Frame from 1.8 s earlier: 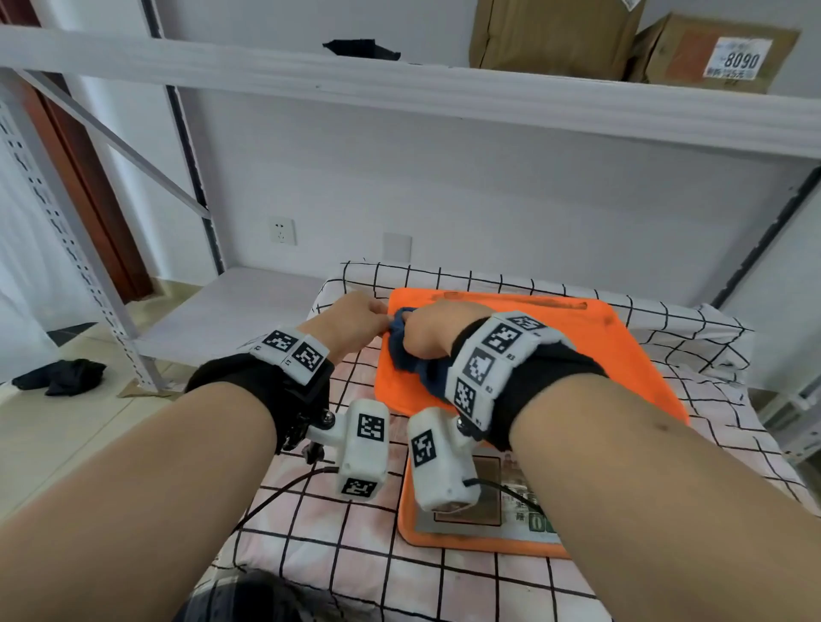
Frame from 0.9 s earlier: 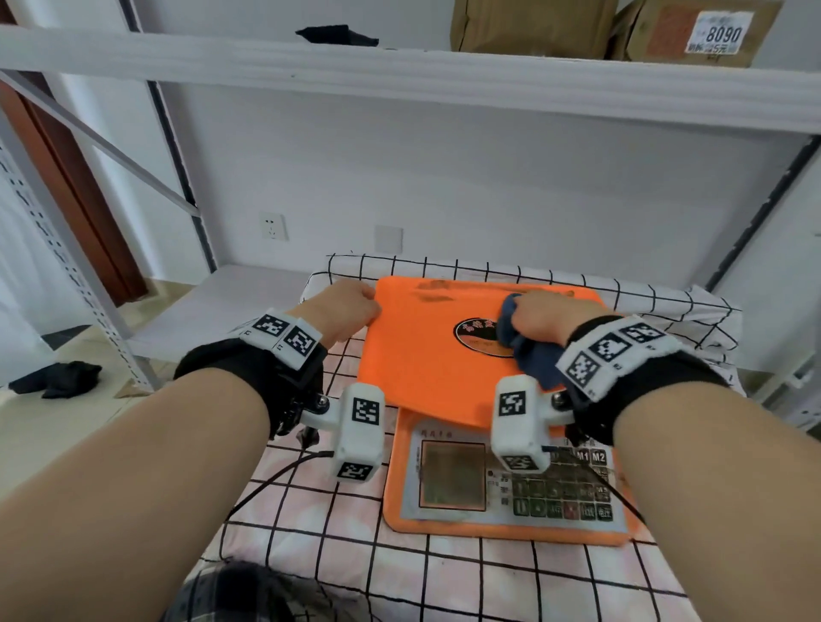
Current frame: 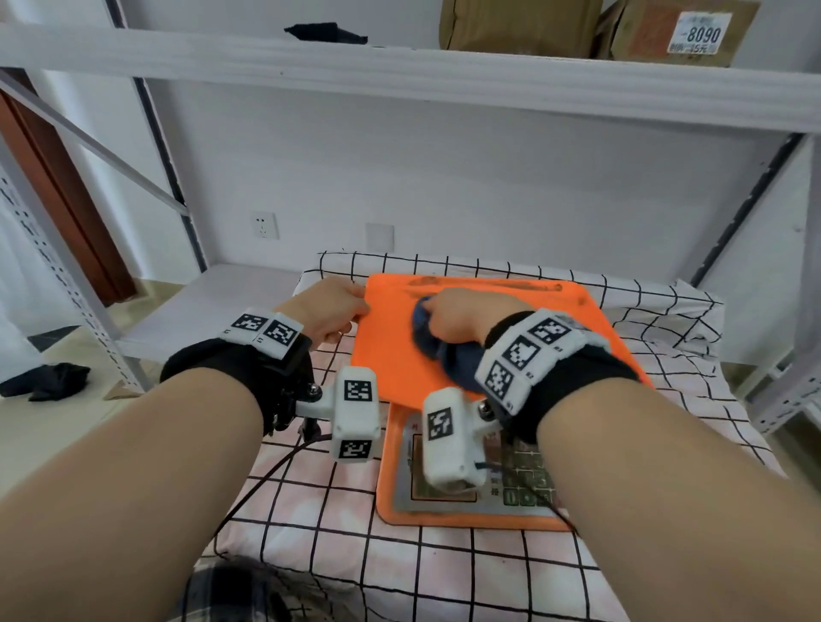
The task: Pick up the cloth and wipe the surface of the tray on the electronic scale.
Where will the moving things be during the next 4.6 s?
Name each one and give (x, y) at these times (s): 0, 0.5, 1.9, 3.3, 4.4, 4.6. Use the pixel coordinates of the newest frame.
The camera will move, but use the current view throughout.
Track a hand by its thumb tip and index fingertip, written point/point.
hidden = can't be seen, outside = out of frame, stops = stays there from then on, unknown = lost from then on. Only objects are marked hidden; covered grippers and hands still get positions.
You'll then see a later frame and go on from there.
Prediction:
blue cloth: (445, 350) (399, 334) (394, 346) (406, 361) (474, 368) (399, 371)
left hand: (360, 311)/(381, 309) (361, 312)/(375, 309) (357, 312)/(371, 315) (363, 311)/(383, 309) (366, 314)/(365, 309) (361, 317)/(363, 339)
right hand: (433, 332)/(429, 334) (391, 314)/(386, 324) (381, 332)/(379, 337) (388, 340)/(380, 350) (483, 355)/(440, 344) (414, 360)/(377, 361)

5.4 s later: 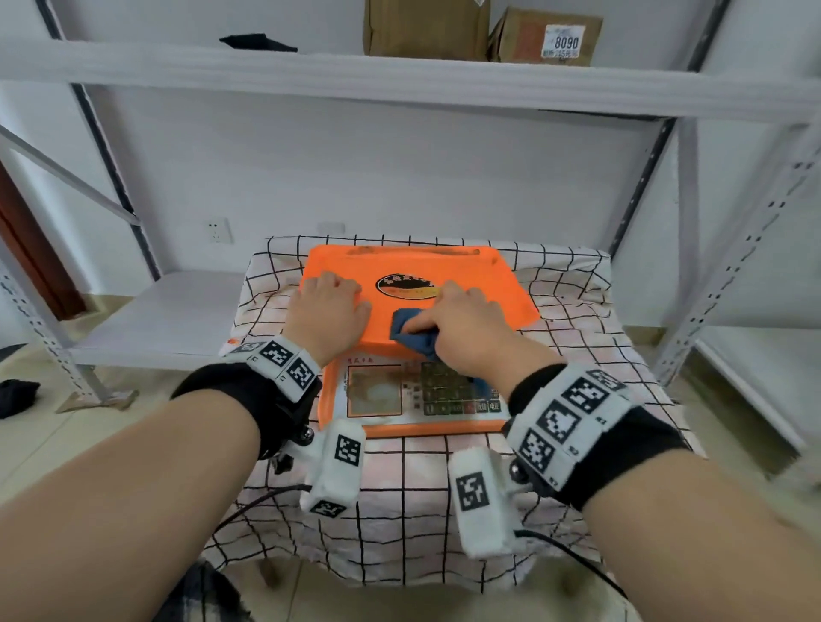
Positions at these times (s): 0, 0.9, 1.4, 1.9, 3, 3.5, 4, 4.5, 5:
blue cloth: (416, 333) (525, 321) (519, 311) (496, 291) (477, 289) (479, 299) (464, 294) (480, 296) (467, 296)
left hand: (365, 297)/(353, 285) (369, 298)/(352, 285) (427, 286)/(421, 275) (409, 282)/(405, 285) (378, 252)/(365, 238) unknown
right hand: (431, 326)/(394, 331) (524, 321)/(506, 318) (505, 298)/(510, 294) (492, 280)/(497, 270) (473, 276)/(477, 274) (475, 276)/(480, 280) (461, 273)/(459, 269) (471, 275)/(459, 286) (464, 277)/(447, 281)

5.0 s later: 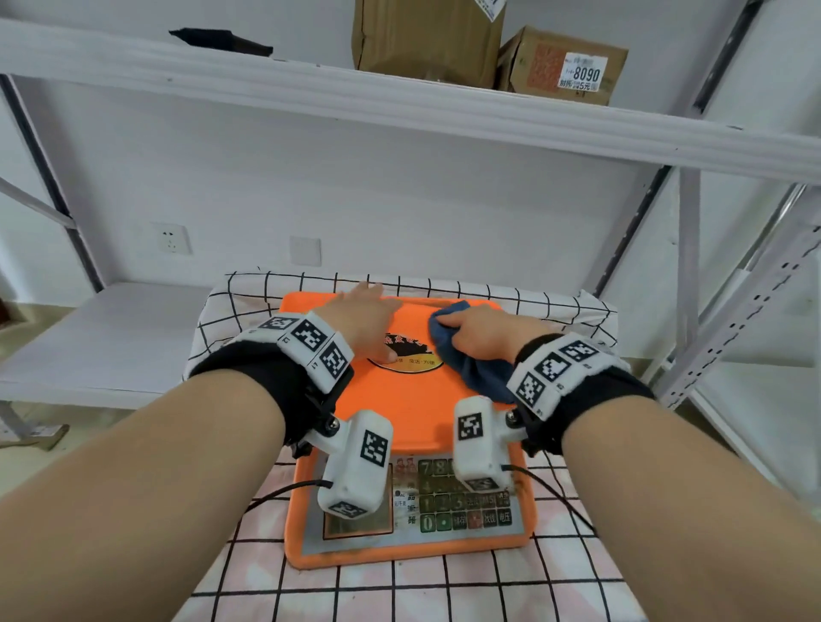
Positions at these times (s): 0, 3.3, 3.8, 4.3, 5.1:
blue cloth: (468, 362) (467, 344) (410, 339) (428, 345) (474, 349)
left hand: (394, 356)/(399, 299) (288, 318)/(285, 316) (279, 323)/(291, 327) (273, 318)/(282, 322) (274, 316)/(282, 321)
right hand: (466, 341)/(444, 341) (463, 320)/(463, 324) (412, 326)/(413, 320) (425, 332)/(431, 338) (478, 334)/(492, 334)

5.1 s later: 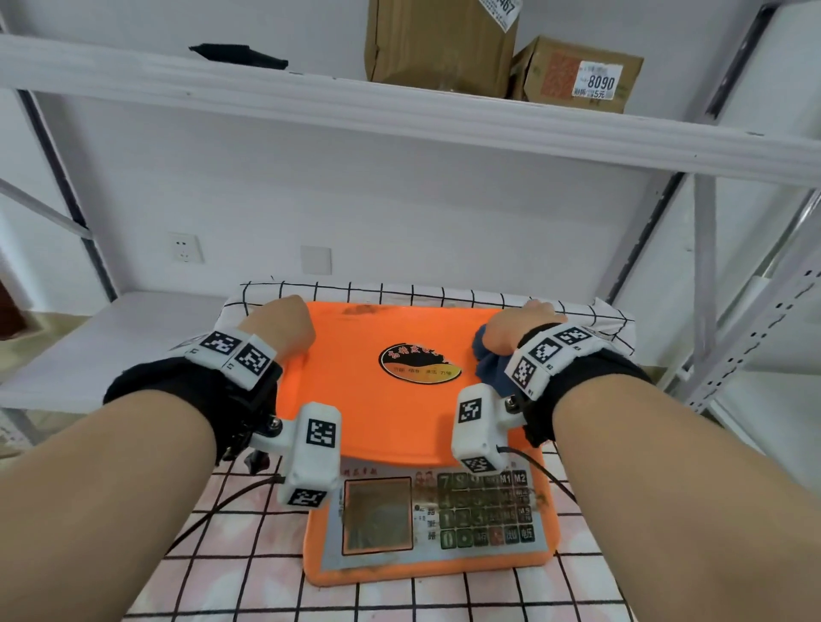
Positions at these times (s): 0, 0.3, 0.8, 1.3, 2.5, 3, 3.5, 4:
blue cloth: (490, 359) (492, 332) (470, 327) (446, 321) (444, 341) (352, 324) (367, 320) (419, 334)
left hand: (289, 327)/(298, 332) (291, 328)/(298, 333) (296, 329)/(300, 332) (292, 330)/(298, 335) (307, 326)/(303, 329) (298, 338)/(306, 324) stops
right hand: (494, 344)/(508, 344) (494, 322)/(498, 311) unknown

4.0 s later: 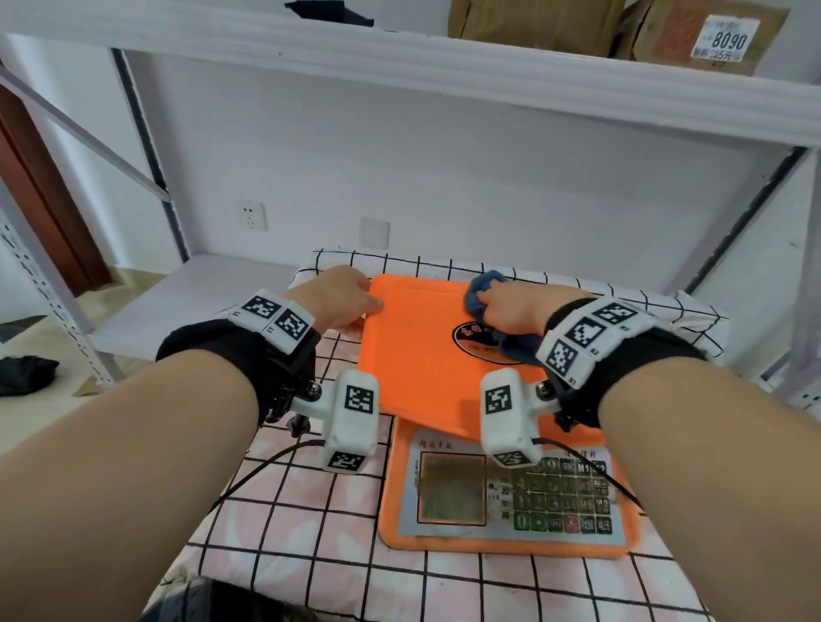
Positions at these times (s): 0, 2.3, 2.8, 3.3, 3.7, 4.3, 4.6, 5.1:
blue cloth: (490, 314) (451, 309) (407, 310) (400, 329) (407, 387) (406, 404) (456, 434) (422, 360)
left hand: (377, 304)/(378, 305) (373, 308)/(390, 298) (342, 271)/(376, 299) (310, 263)/(337, 303) (316, 288)/(345, 326) (315, 347)/(346, 369) (355, 369)/(362, 382) (360, 315)/(374, 338)
right hand: (486, 316)/(482, 311) (452, 314)/(448, 315) (409, 300)/(369, 282) (409, 324)/(364, 304) (411, 377)/(358, 370) (369, 411)/(377, 396) (396, 419)/(420, 415) (389, 371)/(385, 354)

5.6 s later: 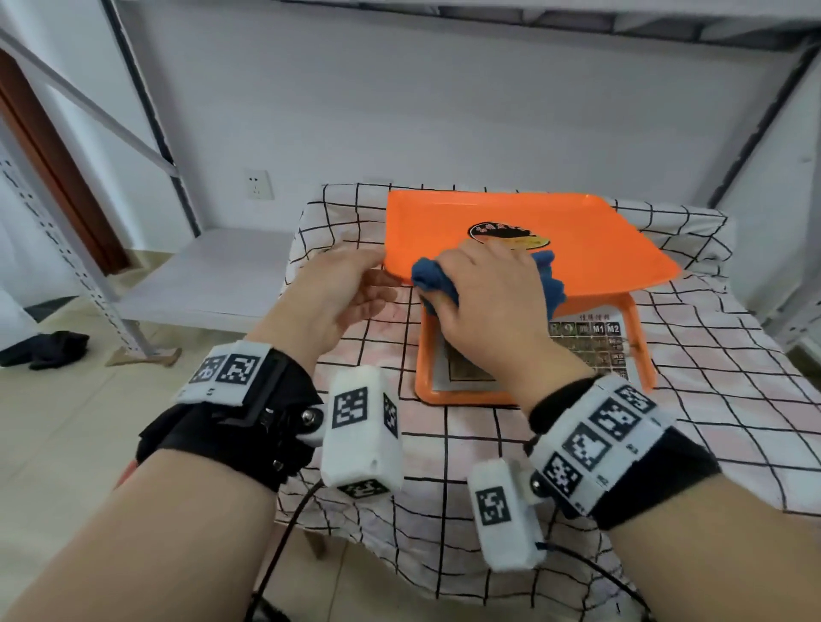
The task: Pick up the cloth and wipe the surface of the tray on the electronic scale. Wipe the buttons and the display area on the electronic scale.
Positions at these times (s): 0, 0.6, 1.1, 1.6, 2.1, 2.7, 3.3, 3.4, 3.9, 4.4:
blue cloth: (481, 280) (600, 301) (562, 309) (670, 302) (696, 337) (644, 338) (637, 349) (622, 363) (592, 370) (621, 345)
orange electronic scale with tray: (526, 287) (526, 287) (493, 291) (525, 285) (551, 289) (550, 296) (581, 294) stops
left hand: (390, 253)/(391, 256) (393, 240)/(402, 240) (512, 241)/(498, 274) (526, 285)/(527, 281) (495, 262)/(455, 216) (458, 305)/(465, 316) (471, 288)/(459, 296) (454, 289)/(458, 293) (480, 315)/(497, 303) (589, 303)/(599, 280)
right hand: (424, 289)/(442, 284) (592, 305)/(581, 285) (564, 319)/(552, 304) (672, 280)/(658, 266) (707, 322)/(699, 289) (647, 331)/(638, 317) (624, 336)/(625, 336) (612, 360)/(630, 366) (586, 367)/(598, 376) (594, 265)/(603, 270)

